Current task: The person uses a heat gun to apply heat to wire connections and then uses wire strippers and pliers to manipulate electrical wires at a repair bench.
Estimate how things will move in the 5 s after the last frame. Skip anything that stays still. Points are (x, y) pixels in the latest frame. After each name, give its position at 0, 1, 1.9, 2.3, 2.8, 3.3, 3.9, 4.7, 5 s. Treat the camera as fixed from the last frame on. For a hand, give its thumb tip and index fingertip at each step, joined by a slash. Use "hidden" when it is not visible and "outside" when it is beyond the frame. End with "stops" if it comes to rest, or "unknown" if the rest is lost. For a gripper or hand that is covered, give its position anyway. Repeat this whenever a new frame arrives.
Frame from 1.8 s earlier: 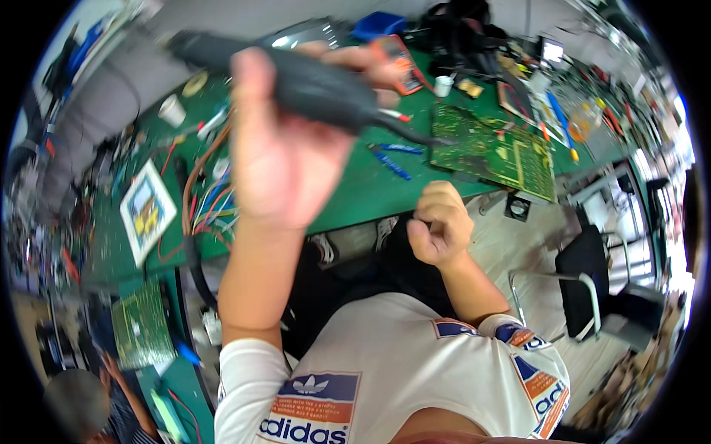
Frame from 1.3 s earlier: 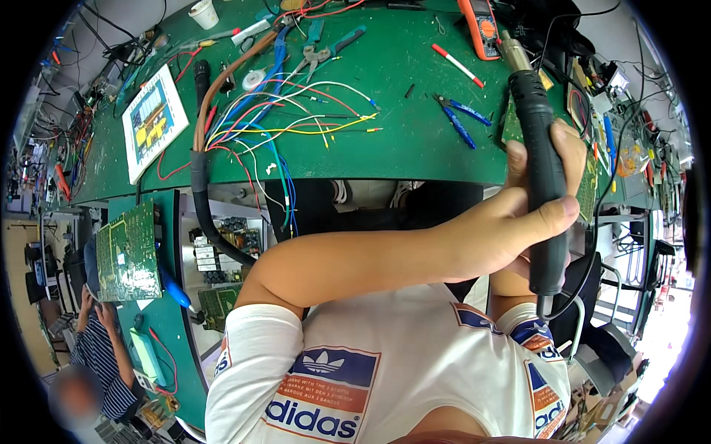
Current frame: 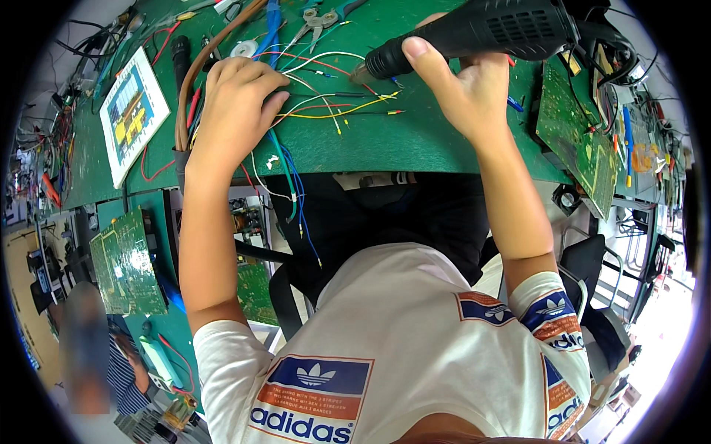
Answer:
black heat gun: (472, 30) (411, 20) (405, 24) stops
right hand: (407, 46)/(419, 34) (365, 33)/(383, 44) (368, 34)/(384, 45) (365, 33)/(382, 42) (366, 34)/(383, 45) (366, 34)/(381, 44) (366, 32)/(382, 43) (370, 24)/(388, 33) (369, 24)/(385, 35)

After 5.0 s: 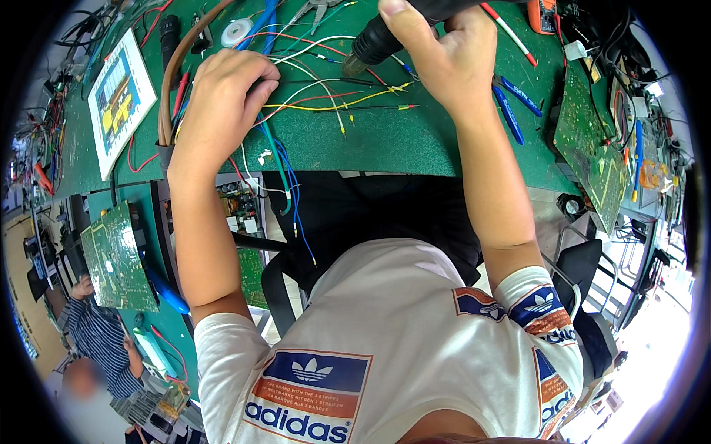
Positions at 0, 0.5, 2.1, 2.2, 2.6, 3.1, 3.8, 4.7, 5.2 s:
black heat gun: (428, 7) (426, 8) (431, 10) (431, 9) (431, 9) (431, 9) (430, 7) (436, 5) (482, 6)
white wire with black heat-shrink sleeve: (298, 81) (298, 81) hidden (298, 80) (298, 80) (298, 80) (299, 79) (322, 83) (320, 82)

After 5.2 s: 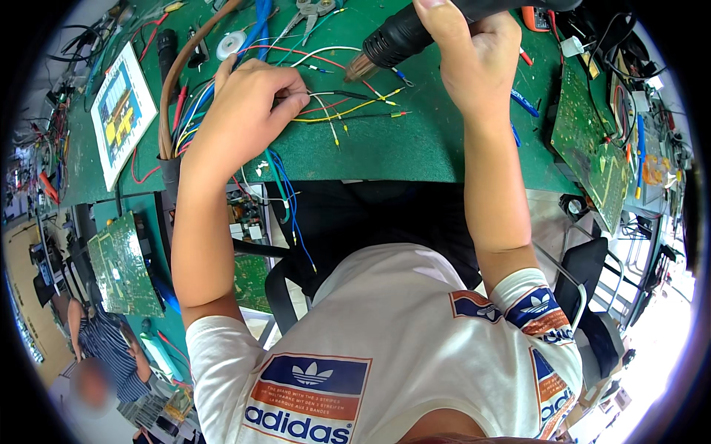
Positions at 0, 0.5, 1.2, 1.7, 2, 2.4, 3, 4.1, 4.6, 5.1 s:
left hand: (300, 99)/(291, 97) (302, 105)/(299, 100) (301, 101)/(297, 93) (299, 97)/(294, 86) (298, 94)/(291, 85) (298, 93)/(284, 89) (290, 89)/(285, 85) stops
right hand: (418, 0)/(429, 15) (412, 19)/(422, 36) (412, 19)/(420, 38) (404, 20)/(414, 37) (406, 17)/(414, 36) (404, 18)/(414, 35) (394, 26)/(410, 32) (395, 33)/(412, 26) (396, 29)/(411, 18) (398, 31)/(415, 24)

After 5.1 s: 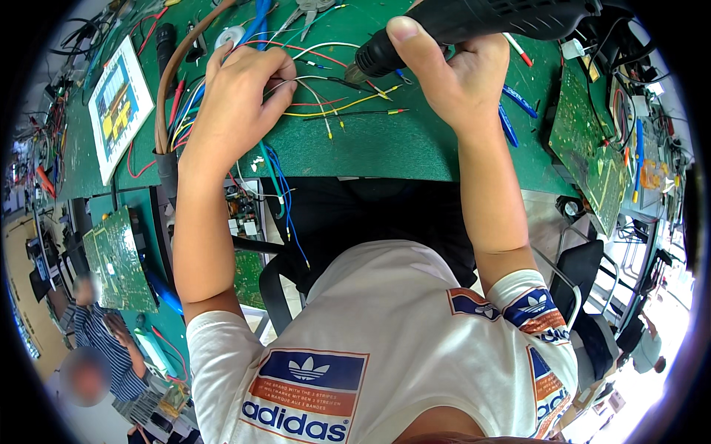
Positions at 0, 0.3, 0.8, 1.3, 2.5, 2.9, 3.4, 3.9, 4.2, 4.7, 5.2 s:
black heat gun: (467, 19) (466, 20) (466, 20) (455, 18) (454, 17) (453, 17) (452, 16) (454, 16) (455, 16) (456, 15) (468, 13)
right hand: (398, 28)/(415, 21) (396, 26)/(414, 27) (395, 25)/(411, 29) (394, 26)/(409, 32) (396, 24)/(408, 34) (394, 24)/(409, 37) (395, 25)/(410, 38) (395, 23)/(410, 36) (397, 23)/(411, 37) (397, 22)/(410, 37) (410, 20)/(420, 34)

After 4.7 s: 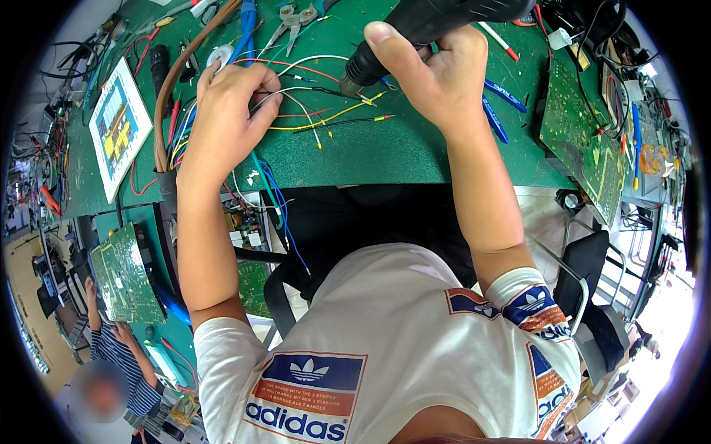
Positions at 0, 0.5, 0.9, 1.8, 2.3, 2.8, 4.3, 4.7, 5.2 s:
black heat gun: (429, 18) (440, 15) (483, 29) (377, 79) (370, 78) (367, 79) (370, 73) (375, 68) (377, 67)
white wire with black heat-shrink sleeve: (288, 89) (289, 85) (270, 72) (186, 55) stops
left hand: (274, 97)/(267, 93) (275, 92)/(271, 85) (257, 78)/(256, 84) (196, 47)/(190, 71) stops
right hand: (371, 32)/(387, 45) (384, 29)/(395, 40) (408, 24)/(430, 13) (328, 91)/(345, 29) (321, 91)/(328, 39) (320, 92)/(325, 40) (325, 82)/(330, 29) (327, 79)/(335, 26) unknown

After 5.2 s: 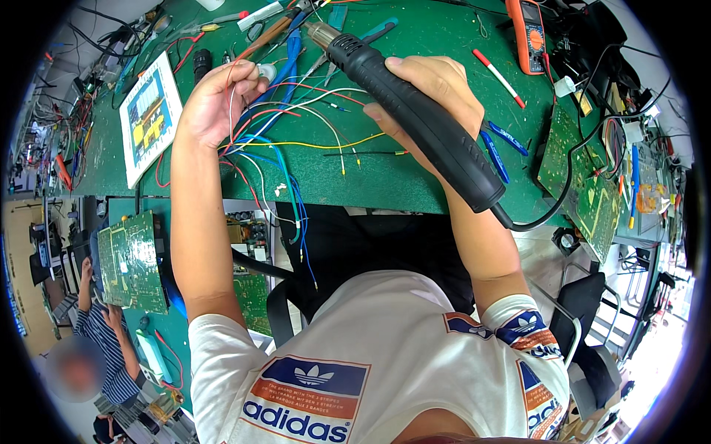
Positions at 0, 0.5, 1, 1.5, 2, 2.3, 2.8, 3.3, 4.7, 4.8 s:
black heat gun: (406, 108) (408, 107) (410, 108) (391, 121) (388, 123) (401, 115) (405, 113) (398, 119) (632, 138) (643, 154)
white wire with black heat-shrink sleeve: (238, 63) (237, 64) (237, 63) (239, 65) (240, 64) (240, 64) (239, 64) (240, 64) (324, 104) (323, 107)
left hand: (246, 62)/(237, 83) (246, 62)/(236, 83) (246, 62)/(235, 83) (248, 62)/(238, 82) (250, 61)/(239, 82) (250, 62)/(238, 82) (248, 63)/(238, 82) (248, 62)/(239, 82) (310, 117)/(303, 115) (309, 118)/(304, 118)

